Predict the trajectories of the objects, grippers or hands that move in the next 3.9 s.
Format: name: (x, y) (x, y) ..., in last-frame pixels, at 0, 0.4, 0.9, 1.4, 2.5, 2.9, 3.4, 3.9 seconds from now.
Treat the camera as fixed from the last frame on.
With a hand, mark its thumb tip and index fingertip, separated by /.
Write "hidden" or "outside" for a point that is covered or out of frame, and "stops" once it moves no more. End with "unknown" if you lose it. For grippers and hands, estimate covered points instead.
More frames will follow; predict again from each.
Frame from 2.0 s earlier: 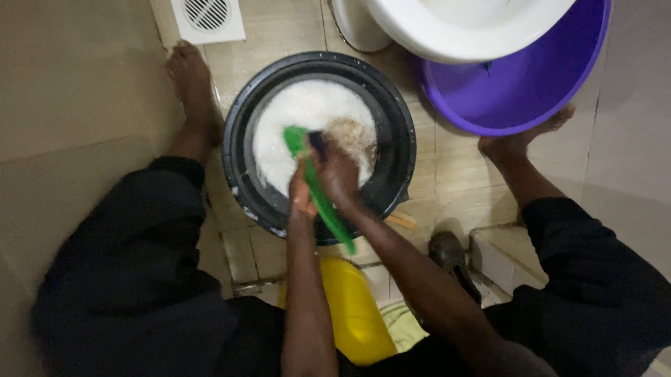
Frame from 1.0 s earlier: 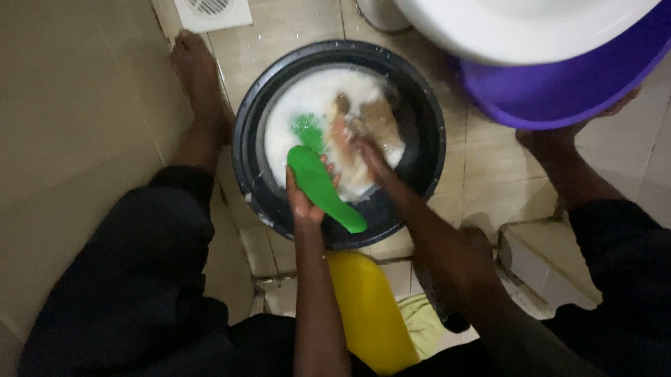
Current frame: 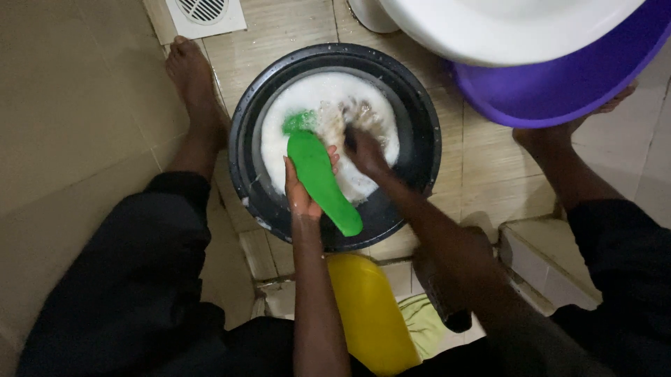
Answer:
green shoe insole: (322, 184) (314, 187) (322, 178) (327, 186) (332, 197) (323, 190) (306, 182) (314, 180)
black and red scrub brush: (351, 139) (359, 135) (344, 105) (377, 112) (321, 143) (336, 151) (329, 181) (355, 107)
left hand: (285, 157)/(318, 146) (275, 169)/(306, 157) (290, 161)/(316, 152) (315, 165)/(315, 160) (303, 165)/(323, 159) (289, 161)/(318, 151) (284, 162)/(303, 156) (310, 166)/(313, 158)
right hand: (346, 144)/(350, 135) (351, 143)/(351, 142) (339, 116)/(345, 111) (369, 123)/(372, 117) (314, 149)/(329, 142) (338, 150)/(337, 142) (333, 177)/(331, 170) (358, 115)/(361, 106)

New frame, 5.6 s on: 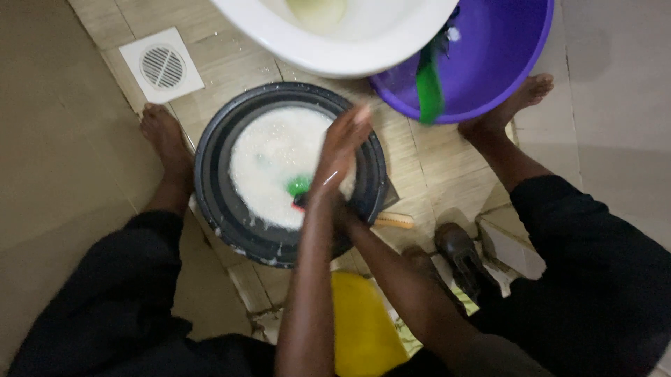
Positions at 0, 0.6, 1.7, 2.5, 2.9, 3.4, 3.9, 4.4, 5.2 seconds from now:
green shoe insole: (429, 86) (408, 87) stops
green shoe insole: (295, 183) (278, 187) (296, 239) (316, 225) (312, 220) (306, 213) (315, 236) (291, 194) (344, 255)
black and red scrub brush: (302, 202) (313, 186) (285, 216) (310, 183) (300, 191) (309, 179) (305, 201) (351, 199) (375, 149)
left hand: (363, 123)/(363, 107) (282, 190)/(277, 191) (266, 186)/(267, 164) (301, 179)/(301, 165) (310, 174)/(304, 156) (306, 178)/(306, 159) (293, 178)/(299, 174) (251, 181)/(246, 178) (321, 206)/(340, 199)
right hand: (543, 92)/(543, 75) (391, 109)/(401, 101) (278, 223)/(293, 205) (297, 197)/(314, 189) (297, 196)/(317, 177) (304, 195)/(322, 181) (293, 212)/(317, 193) (354, 190)/(344, 186) (382, 136)/(374, 135)

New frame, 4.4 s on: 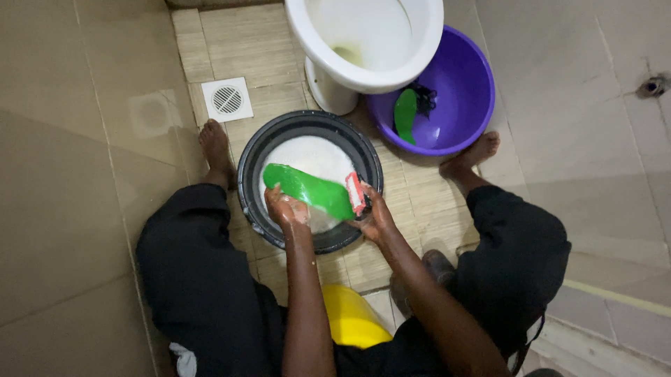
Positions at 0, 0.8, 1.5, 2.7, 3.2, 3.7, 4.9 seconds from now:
green shoe insole: (309, 191) (355, 198) (307, 189) (329, 183) (323, 196) (332, 194) (331, 201)
black and red scrub brush: (358, 195) (380, 151) (315, 218) (337, 188) (330, 209) (331, 199) (335, 211)
left hand: (276, 185)/(272, 183) (337, 187)/(350, 191) (299, 186)/(320, 182) (317, 182)/(336, 183) (297, 180)/(329, 174) (312, 178)/(334, 179) (310, 179)/(327, 176)
right hand: (361, 184)/(353, 186) (385, 140)/(379, 141) (314, 220)/(327, 219) (330, 195)/(344, 196) (321, 214)/(338, 212) (323, 204)/(338, 197) (324, 213)/(340, 212)

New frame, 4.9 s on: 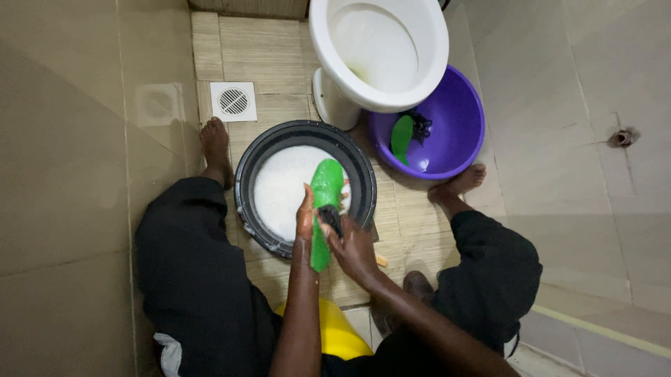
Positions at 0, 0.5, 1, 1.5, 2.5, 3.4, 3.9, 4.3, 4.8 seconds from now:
green shoe insole: (324, 212) (320, 206) (332, 207) (336, 204) (330, 223) (342, 224) (343, 220) (341, 220) (329, 208)
black and red scrub brush: (330, 220) (325, 212) (348, 180) (354, 166) (336, 196) (353, 174) (362, 172) (356, 174) (331, 209)
left hand: (306, 187)/(322, 187) (300, 183)/(322, 179) (311, 184)/(333, 183) (323, 184)/(338, 185) (320, 183)/(336, 181) (355, 187)/(349, 187) (352, 192)/(349, 182) (341, 183)/(340, 176) (310, 186)/(326, 188)
right hand: (320, 221)/(335, 222) (319, 214)/(334, 212) (339, 186)/(353, 182) (343, 172)/(359, 178) (327, 196)/(343, 198) (345, 182)/(359, 181) (357, 179)/(368, 173) (351, 182)/(364, 181) (325, 215)/(340, 213)

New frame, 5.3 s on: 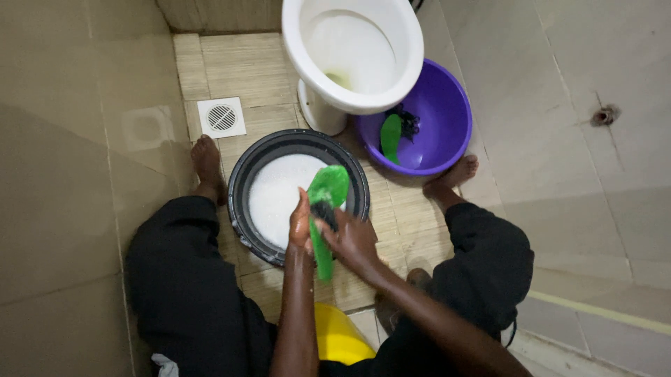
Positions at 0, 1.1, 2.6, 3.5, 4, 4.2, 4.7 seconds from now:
green shoe insole: (325, 218) (330, 222) (334, 230) (331, 227) (335, 224) (323, 212) (304, 188)
black and red scrub brush: (324, 215) (334, 202) (333, 184) (334, 183) (345, 170) (358, 183) (335, 217)
left hand: (304, 202)/(321, 199) (341, 203)/(339, 189) (316, 189)/(323, 192) (312, 189)/(324, 184) (310, 187)/(321, 185) (310, 181)/(311, 179) (295, 197)/(279, 191)
right hand: (319, 218)/(336, 217) (333, 204)/(346, 198) (332, 184)/(347, 185) (329, 187)/(343, 185) (339, 170)/(350, 178) (355, 172)/(354, 183) (336, 209)/(336, 219)

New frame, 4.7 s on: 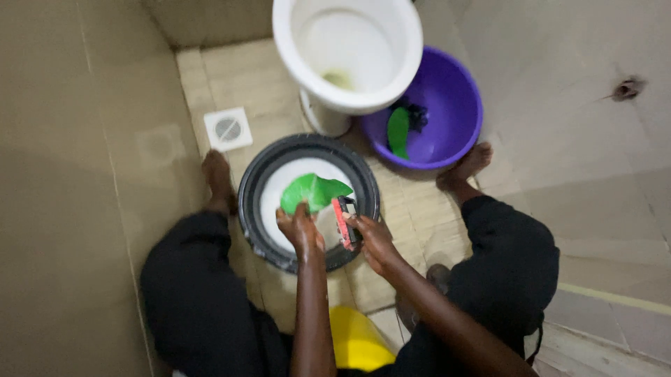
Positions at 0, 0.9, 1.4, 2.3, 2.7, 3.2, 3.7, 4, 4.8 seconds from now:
green shoe insole: (313, 194) (348, 200) (311, 202) (337, 214) (330, 246) (332, 245) (330, 242) (328, 244) (317, 244)
black and red scrub brush: (345, 222) (367, 190) (326, 228) (351, 179) (332, 205) (329, 203) (335, 191) (331, 198) (320, 196)
left hand: (305, 203)/(290, 199) (330, 193)/(355, 191) (299, 199)/(326, 195) (323, 199)/(343, 201) (319, 181)/(338, 197) (318, 192)/(331, 206) (315, 188)/(335, 199) (308, 192)/(330, 202) (302, 199)/(320, 212)
right hand: (345, 214)/(346, 223) (366, 186)/(358, 183) (326, 239)/(338, 229) (344, 193)/(359, 190) (330, 214)/(342, 216) (325, 205)/(339, 205) (329, 198)/(343, 198) (326, 204)/(343, 202) (317, 203)/(327, 204)

